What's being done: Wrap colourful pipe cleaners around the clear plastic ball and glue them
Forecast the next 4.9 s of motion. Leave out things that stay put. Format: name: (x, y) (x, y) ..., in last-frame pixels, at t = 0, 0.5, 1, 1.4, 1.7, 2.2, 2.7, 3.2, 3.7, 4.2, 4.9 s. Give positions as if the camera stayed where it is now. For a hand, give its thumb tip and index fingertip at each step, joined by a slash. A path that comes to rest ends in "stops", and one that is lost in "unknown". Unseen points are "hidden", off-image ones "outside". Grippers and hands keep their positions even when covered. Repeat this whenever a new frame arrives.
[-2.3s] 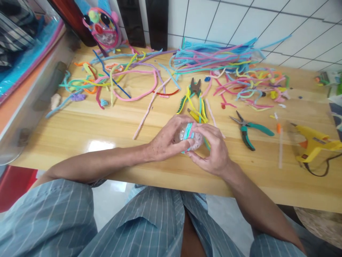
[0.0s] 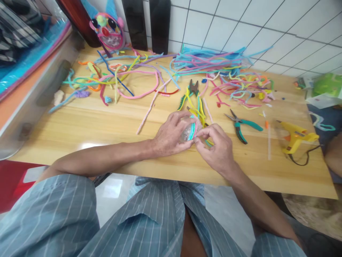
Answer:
clear plastic ball with pipe cleaner stripes: (190, 130) (190, 130) (189, 128) (185, 120) (184, 114) (184, 114) (185, 116) (187, 117) (188, 121) (188, 122) (188, 125)
left hand: (193, 141)/(196, 121) (193, 142)/(197, 123) (192, 139)/(197, 121) (189, 121)/(188, 107) (181, 99)/(186, 104) (179, 98)/(188, 106) (179, 98)/(191, 108) (181, 99)/(193, 108) (185, 108)/(186, 106) (190, 131)/(188, 108) (192, 136)/(192, 114)
right hand: (198, 137)/(197, 139) (197, 137)/(198, 143) (196, 132)/(200, 122) (194, 120)/(195, 111) (194, 120)/(195, 106) (191, 124)/(195, 107) (198, 121)/(197, 108) (204, 124)/(200, 108) (192, 132)/(195, 108) (183, 139)/(191, 107) (192, 132)/(190, 111)

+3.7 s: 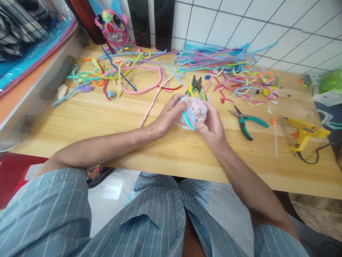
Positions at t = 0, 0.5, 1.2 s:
left hand: (189, 100)/(190, 99) (195, 123)/(193, 100) (196, 130)/(197, 107)
right hand: (196, 124)/(199, 102) (187, 132)/(195, 100) (197, 124)/(194, 105)

